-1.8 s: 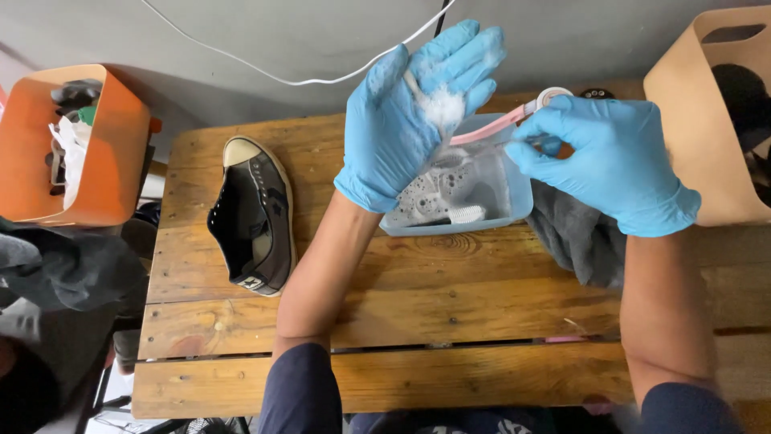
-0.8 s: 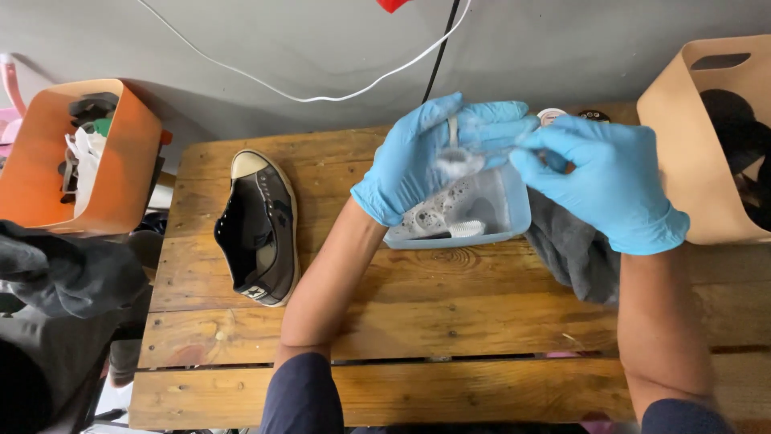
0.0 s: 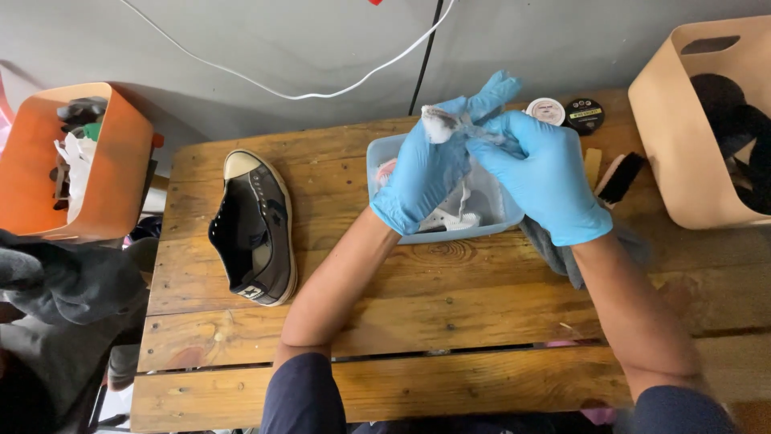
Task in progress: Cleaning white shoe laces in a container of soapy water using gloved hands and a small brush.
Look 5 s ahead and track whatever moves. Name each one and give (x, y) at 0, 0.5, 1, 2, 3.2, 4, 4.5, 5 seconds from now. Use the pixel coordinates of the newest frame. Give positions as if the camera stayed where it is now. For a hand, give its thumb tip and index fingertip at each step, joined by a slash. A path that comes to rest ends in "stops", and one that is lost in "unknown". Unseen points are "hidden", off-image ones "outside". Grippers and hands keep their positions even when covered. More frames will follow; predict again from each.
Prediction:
clear-handled toothbrush: (479, 133) (488, 121) (493, 122) (505, 114) (493, 158) (508, 114) (539, 112) (598, 89)
white shoelace: (464, 181) (444, 155) (453, 153) (454, 147) (440, 135) (475, 126) (495, 127) (522, 121)
left hand: (448, 80)/(502, 71) (438, 87)/(482, 85) (443, 88)/(494, 91) (452, 90)/(502, 95) (432, 81)/(489, 77) (419, 80)/(458, 41) (470, 120)/(505, 106) (527, 158)/(544, 120)
right hand: (483, 146)/(483, 134) (500, 125)/(511, 126) (503, 118)/(513, 119) (517, 113)/(528, 100) (499, 155)/(521, 156) (481, 134)/(477, 143) (504, 123)/(493, 123) (538, 108)/(521, 96)

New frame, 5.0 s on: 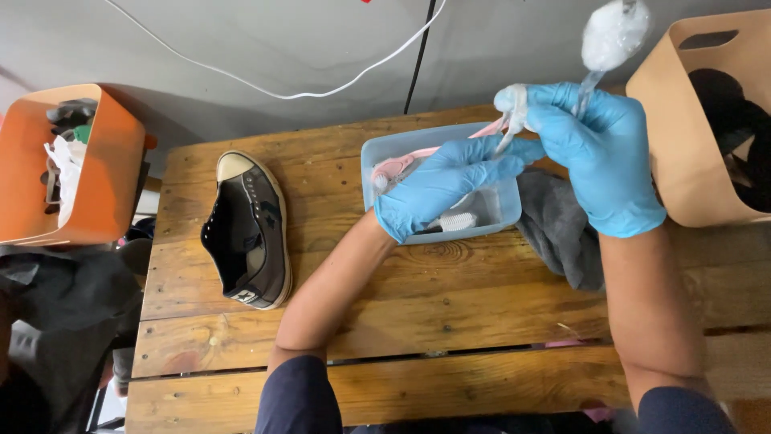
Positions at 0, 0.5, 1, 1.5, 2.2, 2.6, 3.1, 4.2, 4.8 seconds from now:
clear-handled toothbrush: (589, 87) (551, 106) (510, 117) (517, 94) (519, 106) (518, 97) (489, 123) (495, 132) (497, 123)
white shoelace: (512, 121) (482, 127) (458, 128) (456, 119) (456, 129) (456, 119) (438, 139) stops
left hand: (518, 159)/(535, 119) (483, 159)/(500, 100) (467, 152)/(482, 90) (478, 147)/(485, 94) (469, 152)/(479, 87) (459, 152)/(470, 82) (453, 140)/(454, 88) (443, 163)/(447, 100) (451, 163)/(452, 106)
right hand: (528, 107)/(511, 96) (529, 105)/(547, 110) (520, 125)/(532, 114) (521, 109)/(539, 112) (525, 100)/(535, 108) (528, 102)/(538, 108) (502, 121)/(510, 123) (508, 126)/(510, 121) (513, 127)/(519, 144)

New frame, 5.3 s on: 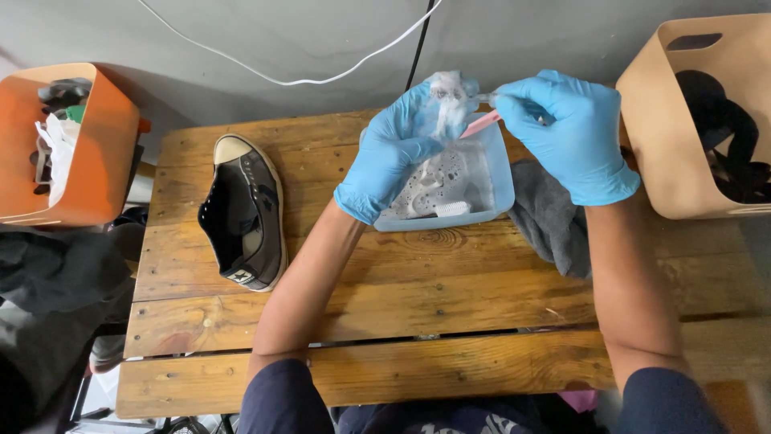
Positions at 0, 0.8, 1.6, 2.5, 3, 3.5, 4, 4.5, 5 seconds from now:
clear-handled toothbrush: (492, 98) (489, 109) (487, 89) (493, 104) (492, 117) (491, 126) (494, 120) (499, 105) (491, 112)
white shoelace: (445, 121) (437, 119) (469, 118) (439, 124) (442, 139) (438, 137) (442, 133) (441, 130) (435, 132)
left hand: (445, 151)/(453, 79) (445, 143)/(447, 82) (467, 151)/(471, 96) (448, 131)/(452, 95) (444, 156)/(455, 99) (449, 154)/(452, 96) (445, 159)/(454, 103) (453, 145)/(455, 93) (442, 149)/(454, 94)
right hand: (511, 92)/(505, 98) (509, 106)/(503, 116) (478, 114)/(492, 131) (501, 105)/(497, 117) (506, 108)/(521, 128) (511, 108)/(514, 121) (512, 115)/(520, 136) (516, 106)/(524, 117) (506, 104)/(514, 113)

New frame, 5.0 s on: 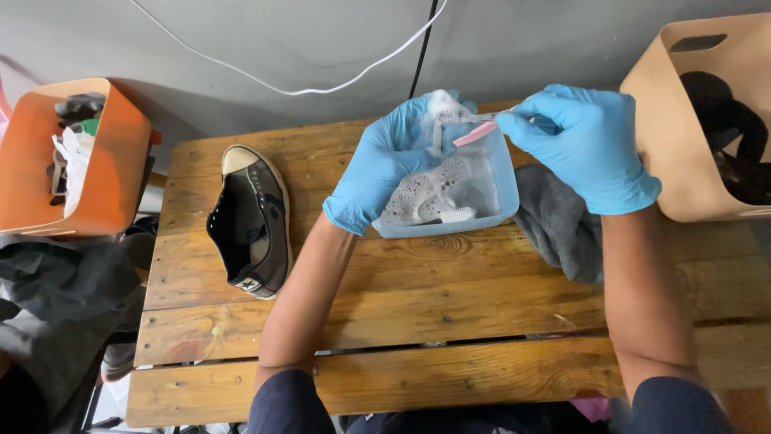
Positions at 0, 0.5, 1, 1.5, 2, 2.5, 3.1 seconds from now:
clear-handled toothbrush: (492, 117) (488, 117) (491, 114) (495, 153) (504, 390) (493, 249) (488, 209)
white shoelace: (436, 137) (436, 147) (434, 134) (433, 152) (357, 364) (409, 274) (431, 198)
left hand: (443, 155)/(454, 100) (443, 141)/(449, 100) (445, 138)/(454, 104) (429, 166)/(442, 117) (360, 357)/(361, 314) (429, 256)/(426, 217) (442, 211)/(448, 161)
right hand: (507, 108)/(515, 117) (500, 110)/(514, 123) (506, 106)/(514, 125) (510, 145)/(521, 151) (533, 384)/(530, 370) (509, 271)/(520, 258) (503, 214)/(499, 220)

